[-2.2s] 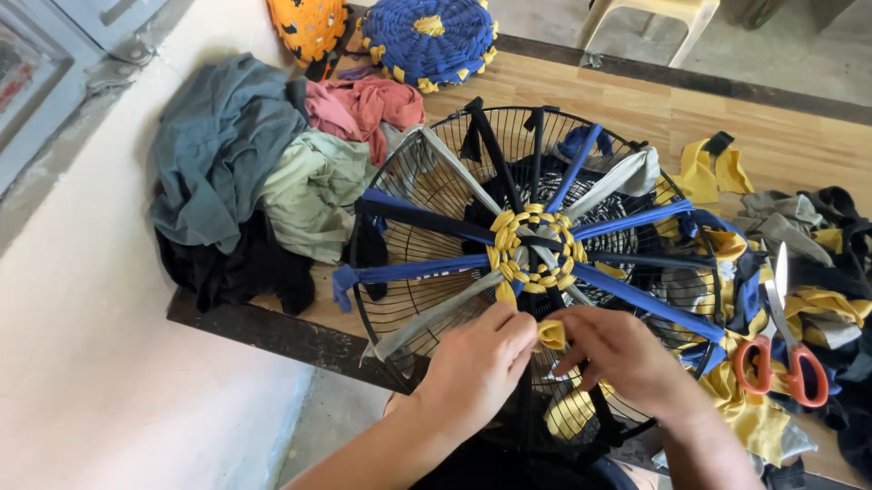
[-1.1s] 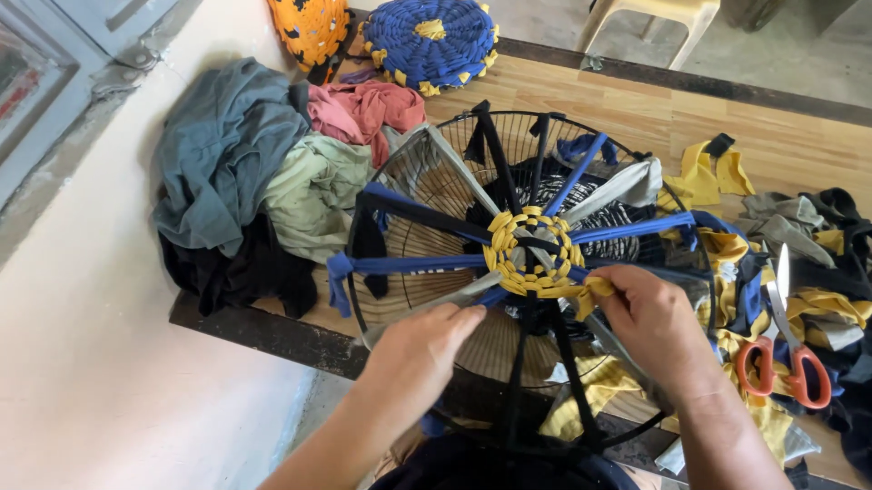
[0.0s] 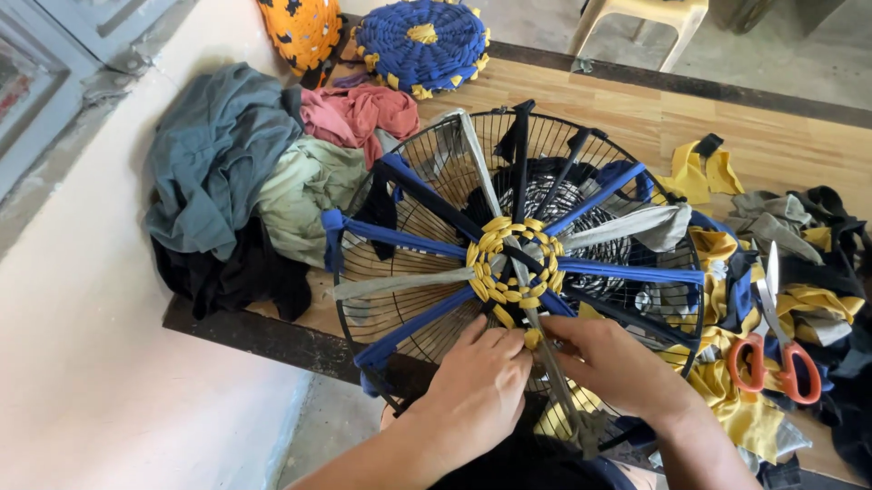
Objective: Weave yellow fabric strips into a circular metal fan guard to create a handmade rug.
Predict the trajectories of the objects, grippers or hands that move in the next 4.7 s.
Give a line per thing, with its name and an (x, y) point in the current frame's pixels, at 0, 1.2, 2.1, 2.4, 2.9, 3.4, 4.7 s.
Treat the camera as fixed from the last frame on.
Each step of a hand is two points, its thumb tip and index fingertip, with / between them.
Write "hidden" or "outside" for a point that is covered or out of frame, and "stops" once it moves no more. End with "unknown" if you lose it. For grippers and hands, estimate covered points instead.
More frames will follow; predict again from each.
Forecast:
yellow fabric strip: (531, 338) (559, 297) (548, 344) (550, 354) (545, 357) (553, 298) (513, 319)
left hand: (516, 386)/(523, 360) (434, 337)/(448, 327) (532, 389)/(541, 358) (528, 384)/(543, 354) (521, 402)/(540, 398) (497, 408)/(496, 408) (506, 365)/(508, 354)
right hand: (550, 355)/(536, 329) (604, 294)/(598, 284) (566, 361)/(551, 333) (563, 348)/(547, 327) (553, 339)/(550, 332) (570, 298)/(558, 287) (550, 350)/(539, 325)

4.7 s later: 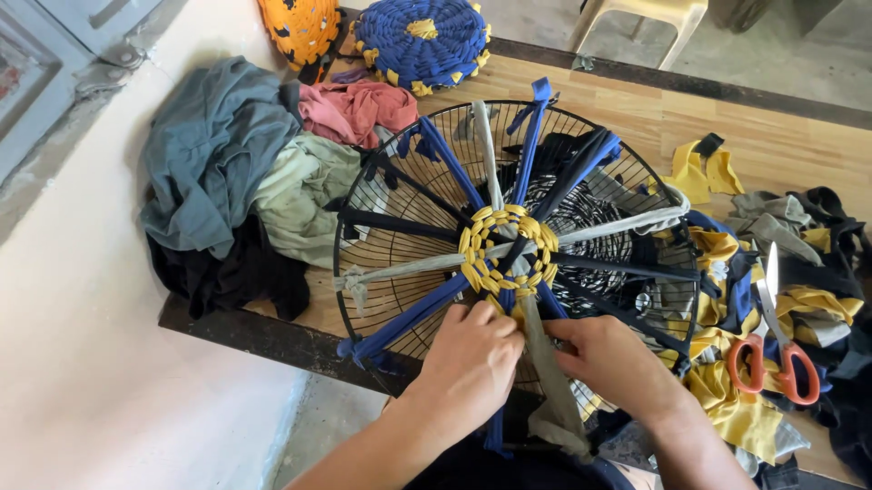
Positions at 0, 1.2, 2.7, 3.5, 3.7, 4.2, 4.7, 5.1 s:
yellow fabric strip: (515, 318) (550, 278) (559, 275) (561, 286) (561, 286) (566, 282) (571, 283) (576, 285)
orange-handled scissors: (771, 332) (771, 332) (771, 332) (772, 330) (848, 342) (603, 257) (609, 257) (619, 251)
left hand: (507, 364)/(509, 353) (506, 387)/(486, 386) (558, 275)/(550, 264) (558, 283)/(552, 280) (560, 281)/(554, 279) (560, 284)/(560, 280) (570, 294)/(581, 254) (573, 291)/(565, 281)
right hand: (551, 350)/(540, 325) (572, 271)/(580, 271) (591, 284)/(592, 277) (762, 349)/(789, 373) (850, 362)/(835, 368) (578, 298)/(587, 274) (577, 293)/(590, 264) (586, 287)/(599, 258)

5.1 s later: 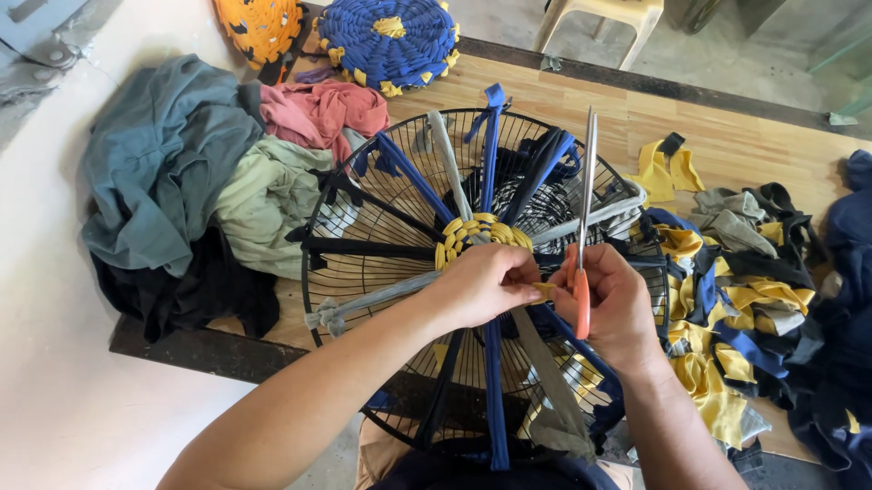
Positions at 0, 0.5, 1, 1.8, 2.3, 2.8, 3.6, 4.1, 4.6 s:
orange-handled scissors: (582, 256) (617, 344) (595, 356) (593, 353) (588, 360) (587, 357) (573, 268) (569, 257) (573, 250)
left hand: (539, 297)/(532, 287) (532, 281)/(531, 279) (532, 283)/(532, 280) (533, 292)/(517, 289) (532, 305)/(521, 302) (526, 299)/(521, 296) (521, 291)/(521, 287) (528, 291)/(526, 285) (533, 331)/(532, 302)
right hand: (552, 292)/(563, 263) (607, 380)/(609, 377) (584, 383)/(601, 386) (598, 373)/(616, 405) (580, 387)/(589, 398) (577, 386)/(591, 390) (548, 313)/(548, 294) (550, 302)/(553, 307) (555, 293)/(556, 302)

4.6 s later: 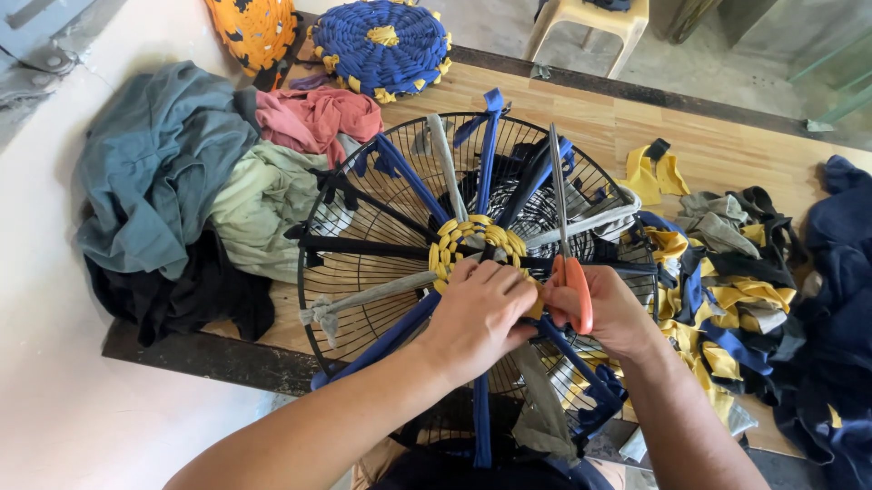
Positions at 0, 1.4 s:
yellow fabric strip: (534, 302) (527, 285)
left hand: (529, 330)/(527, 301) (521, 296)/(513, 290)
right hand: (549, 293)/(550, 302) (533, 304)/(530, 292)

